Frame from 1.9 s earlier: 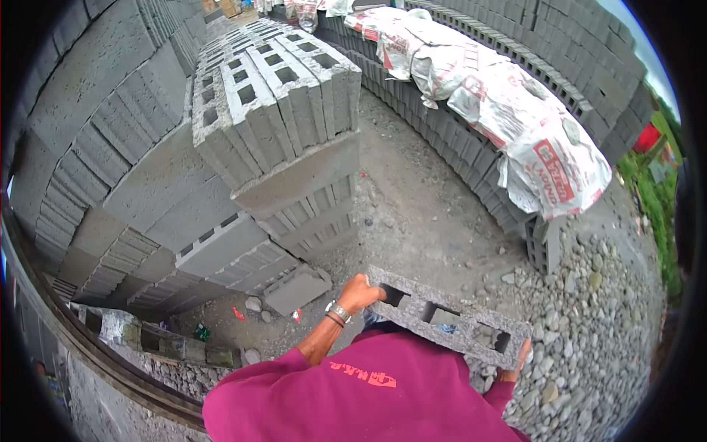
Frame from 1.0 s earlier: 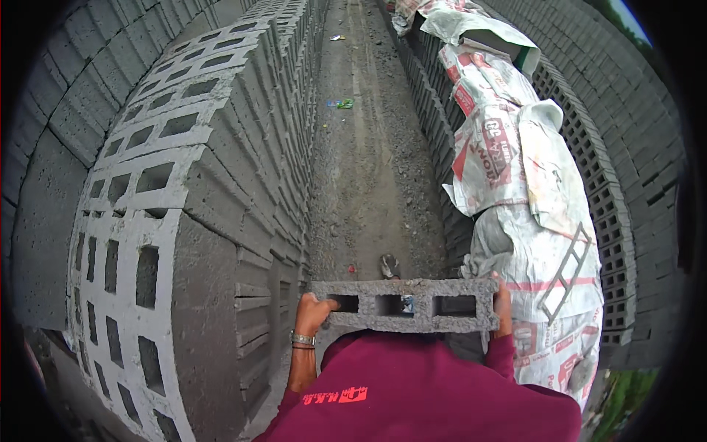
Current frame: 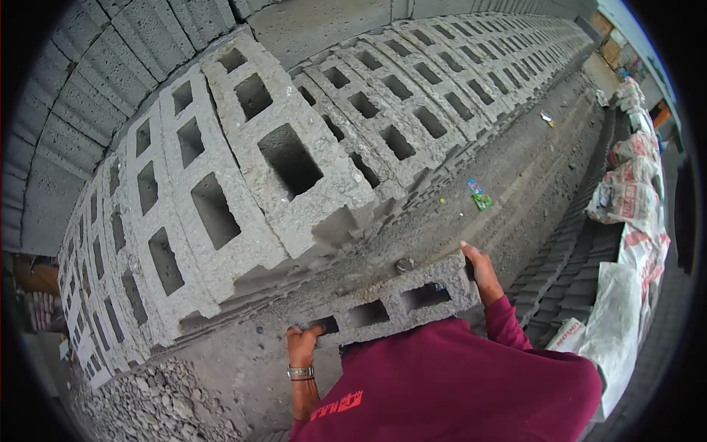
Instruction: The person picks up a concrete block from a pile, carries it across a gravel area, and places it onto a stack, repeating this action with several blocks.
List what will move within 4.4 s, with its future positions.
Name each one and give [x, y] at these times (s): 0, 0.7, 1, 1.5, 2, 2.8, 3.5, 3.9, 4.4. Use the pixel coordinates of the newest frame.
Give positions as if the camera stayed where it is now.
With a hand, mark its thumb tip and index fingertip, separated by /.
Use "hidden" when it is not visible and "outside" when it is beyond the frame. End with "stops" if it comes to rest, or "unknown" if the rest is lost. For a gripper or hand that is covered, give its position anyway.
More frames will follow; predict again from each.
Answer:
gray three-hole concrete block: [381, 307] [423, 277] [380, 226] [304, 181] [317, 173] [315, 166] [313, 135] [311, 118] [338, 109]
left hand: [320, 328]/[314, 337] [437, 374]/[441, 386] [470, 357]/[463, 363] [458, 249]/[478, 276] [477, 274]/[438, 291] [426, 250]/[384, 286] [414, 191]/[378, 234] [428, 253]/[359, 282] [363, 231]/[293, 275]
right hand: [464, 247]/[462, 264] [466, 144]/[441, 153] [382, 40]/[341, 69] [273, 56]/[259, 84] [286, 39]/[276, 65] [319, 86]/[314, 63] [292, 68]/[305, 31] [290, 53]/[287, 44] [284, 47]/[292, 43]

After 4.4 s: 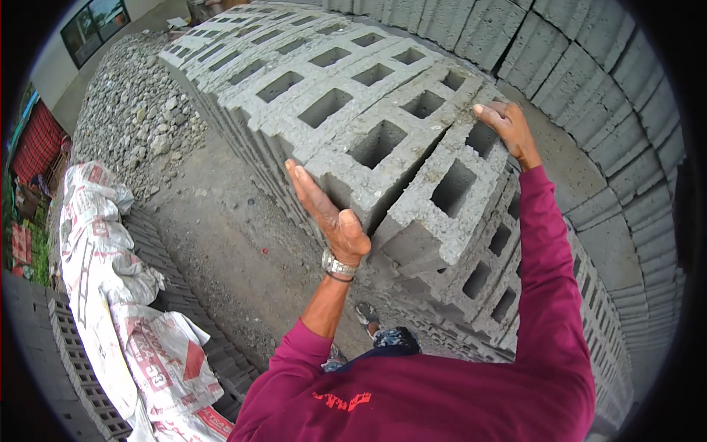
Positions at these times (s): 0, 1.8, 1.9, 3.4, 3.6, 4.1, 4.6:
gray three-hole concrete block: [455, 182] [460, 171] [464, 171] hidden hidden hidden hidden
left hand: [348, 211]/[299, 168] [325, 209]/[295, 175] [301, 228]/[289, 192] [138, 188]/[143, 191] [144, 143]/[148, 147] [169, 132]/[169, 136] [216, 71]/[215, 74]
right hand: [478, 107]/[490, 117] [495, 97]/[502, 99] [517, 96]/[528, 98] [137, 149]/[143, 146] [155, 119]/[162, 118] [211, 60]/[217, 64] [278, 66]/[278, 70]

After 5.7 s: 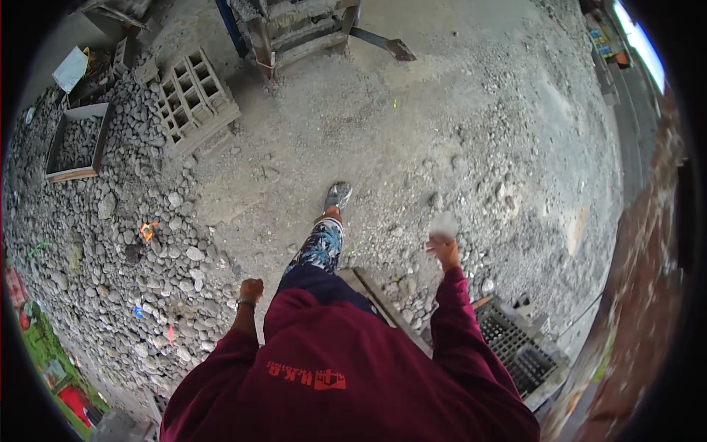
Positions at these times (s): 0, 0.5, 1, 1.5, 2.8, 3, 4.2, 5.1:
left hand: [259, 283]/[257, 286] [352, 98]/[348, 106] [410, 86]/[406, 91] [417, 3]/[419, 8] outside outside outside outside
right hand: [432, 235]/[430, 234] [483, 213]/[478, 219] [520, 87]/[516, 92] [512, 43]/[510, 49] outside outside outside outside

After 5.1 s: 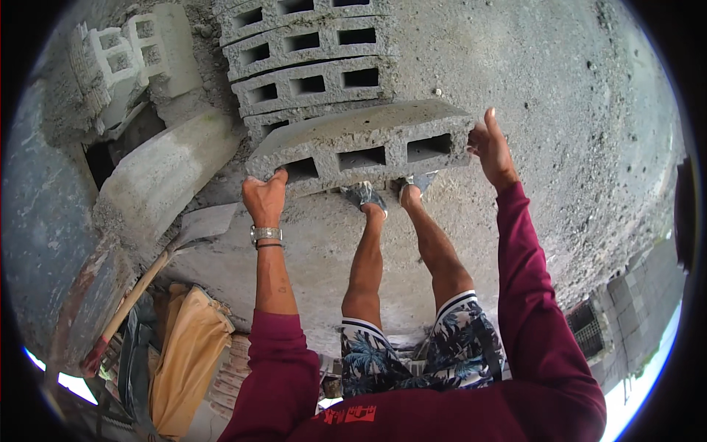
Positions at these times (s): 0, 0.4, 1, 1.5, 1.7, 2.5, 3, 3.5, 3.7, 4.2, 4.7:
gray three-hole concrete block: [360, 147] [355, 155] [466, 361] [507, 401] [534, 399] [548, 392] [538, 382] [516, 388] [509, 392] [502, 397] [502, 391]
left hand: [278, 174]/[268, 189] [282, 183]/[272, 197] [392, 354]/[383, 344] [507, 420]/[503, 410] [550, 398]/[549, 394] [573, 378]/[578, 377] [557, 381]/[561, 378] [532, 389]/[534, 386] [523, 393]/[526, 389] [514, 395]/[515, 393] [514, 389]/[516, 387]
right hand: [480, 113]/[459, 133] [444, 112]/[436, 105] [526, 365]/[528, 346] [531, 394]/[525, 377] [533, 406]/[531, 391] [513, 412]/[515, 403] [505, 390]/[508, 384] [488, 395]/[491, 391] [482, 399]/[482, 394] [481, 404]/[484, 400] [484, 398]/[486, 395]

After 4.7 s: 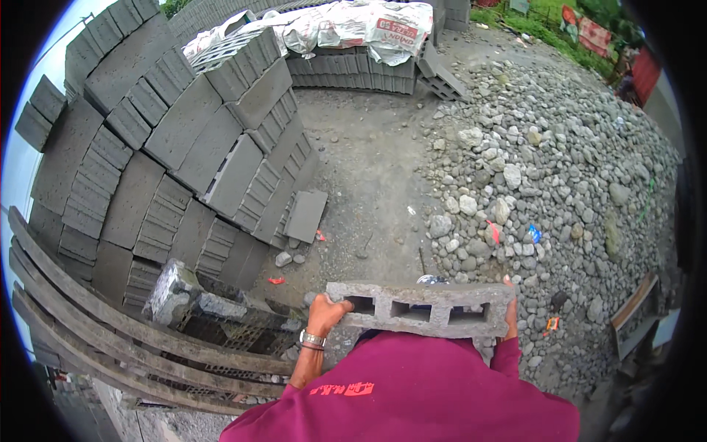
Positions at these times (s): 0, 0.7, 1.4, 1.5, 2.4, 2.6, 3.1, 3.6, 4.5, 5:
gray three-hole concrete block: [418, 308] [367, 106] [329, 53] [320, 52] [243, 61] [231, 67] [203, 69] [181, 71] [171, 86] [165, 77]
left hand: [348, 306]/[336, 312] [324, 113]/[319, 122] [306, 69]/[305, 76] [298, 66]/[297, 72] [236, 73]/[236, 74] [226, 76]/[227, 76] [213, 69]/[216, 66] [202, 59]/[206, 57] [178, 62]/[184, 58] [181, 61]/[188, 61]
right hand: [506, 280]/[493, 284] [418, 75]/[410, 82] [348, 25]/[347, 31] [337, 27]/[336, 33] [245, 43]/[247, 47] [230, 53]/[232, 56] [187, 69]/[191, 72] [158, 75]/[162, 83] [143, 122]/[150, 127] [138, 95]/[140, 103]

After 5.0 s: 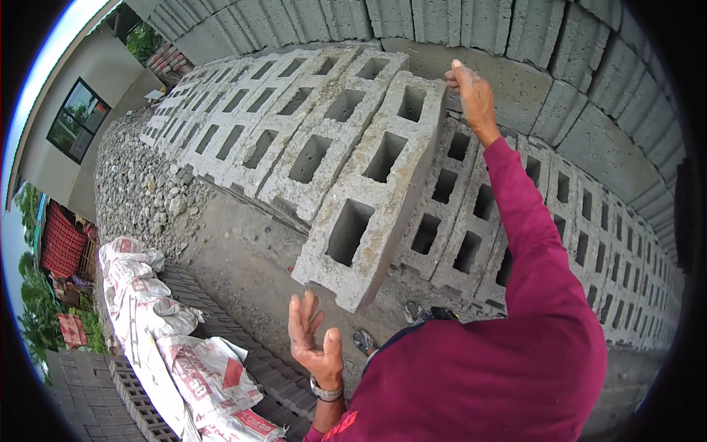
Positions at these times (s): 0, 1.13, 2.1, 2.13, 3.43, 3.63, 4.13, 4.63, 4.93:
gray three-hole concrete block: [376, 182] [387, 158] [383, 186] [383, 186] [403, 138] [399, 139] [396, 135] [389, 149] [384, 167]
left hand: [339, 325]/[297, 294] [389, 268]/[330, 261] [295, 320]/[292, 310] [293, 319]/[289, 307] [338, 213]/[340, 176] [327, 220]/[323, 176] [340, 207]/[342, 175] [342, 209]/[339, 171] [315, 284]/[310, 267]
right hand: [447, 68]/[445, 81] [413, 112]/[442, 94] [431, 218]/[451, 168] [413, 226]/[443, 173] [363, 221]/[432, 172] [360, 224]/[429, 173] [366, 226]/[432, 177] [373, 213]/[431, 167] [411, 245]/[447, 204]

